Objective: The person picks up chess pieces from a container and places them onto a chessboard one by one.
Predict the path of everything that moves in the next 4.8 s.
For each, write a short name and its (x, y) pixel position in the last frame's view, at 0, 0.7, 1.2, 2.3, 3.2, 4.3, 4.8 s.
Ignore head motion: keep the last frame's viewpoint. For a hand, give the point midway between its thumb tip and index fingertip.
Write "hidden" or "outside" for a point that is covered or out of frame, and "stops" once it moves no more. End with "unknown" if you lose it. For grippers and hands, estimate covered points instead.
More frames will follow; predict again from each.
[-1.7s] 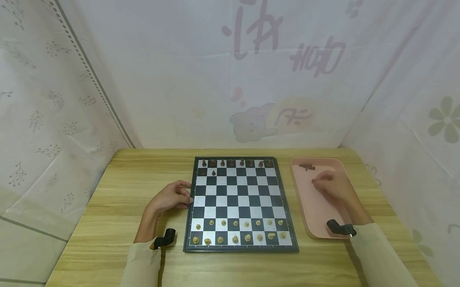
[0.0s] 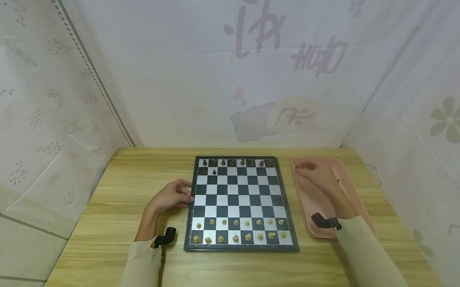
dark brown chess pawn: (296, 170) (262, 166) (239, 168) (223, 170) stops
right hand: (305, 167) (271, 165) (247, 167) (231, 172) (250, 165) (313, 163) (313, 164)

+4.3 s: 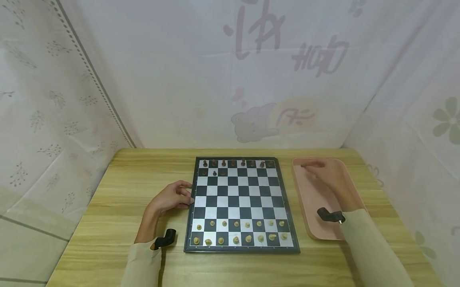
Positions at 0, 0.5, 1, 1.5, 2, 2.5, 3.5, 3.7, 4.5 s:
dark brown chess pawn: (303, 166) (303, 166) (305, 166) (304, 167) (306, 169) (305, 170) (279, 161) (268, 163) (239, 171)
right hand: (314, 164) (314, 164) (315, 167) (315, 169) (316, 170) (315, 168) (288, 162) (278, 162) (248, 171)

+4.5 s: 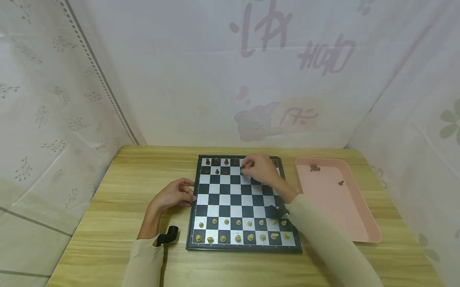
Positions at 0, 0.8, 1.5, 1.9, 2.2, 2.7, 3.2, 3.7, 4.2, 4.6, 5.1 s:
right hand: (250, 169) (244, 172) (263, 166) (296, 162) (316, 164) (324, 168) (324, 168) (325, 167) (324, 169) (320, 172) (321, 168)

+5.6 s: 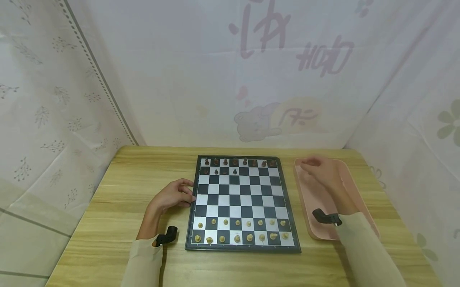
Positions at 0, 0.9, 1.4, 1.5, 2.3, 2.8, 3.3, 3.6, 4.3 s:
dark brown chess pawn: (302, 163) (264, 165) (249, 169) (247, 169) stops
right hand: (310, 162) (274, 163) (258, 169) (256, 170) (260, 170) (293, 164) (319, 163) (322, 164) (324, 167)

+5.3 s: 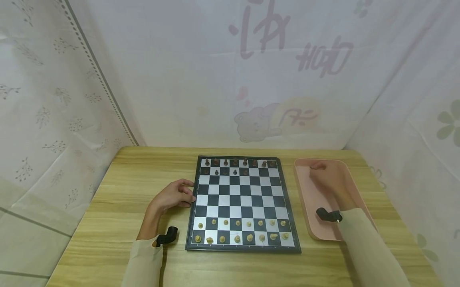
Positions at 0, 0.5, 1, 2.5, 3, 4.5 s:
dark brown chess pawn: (312, 168) (310, 171) (306, 165) (260, 169) (254, 171) (255, 173)
right hand: (322, 169) (320, 170) (316, 165) (268, 169) (263, 173) (328, 168)

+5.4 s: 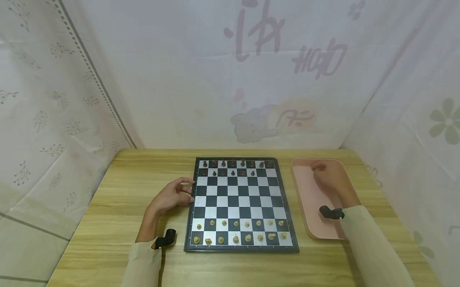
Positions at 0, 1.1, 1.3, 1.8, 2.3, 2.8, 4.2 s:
dark brown chess pawn: (314, 169) (310, 169) (309, 169) (302, 166) (289, 164) (270, 168) (262, 173)
right hand: (324, 168) (321, 168) (319, 167) (311, 164) (299, 163) (280, 167) (292, 166)

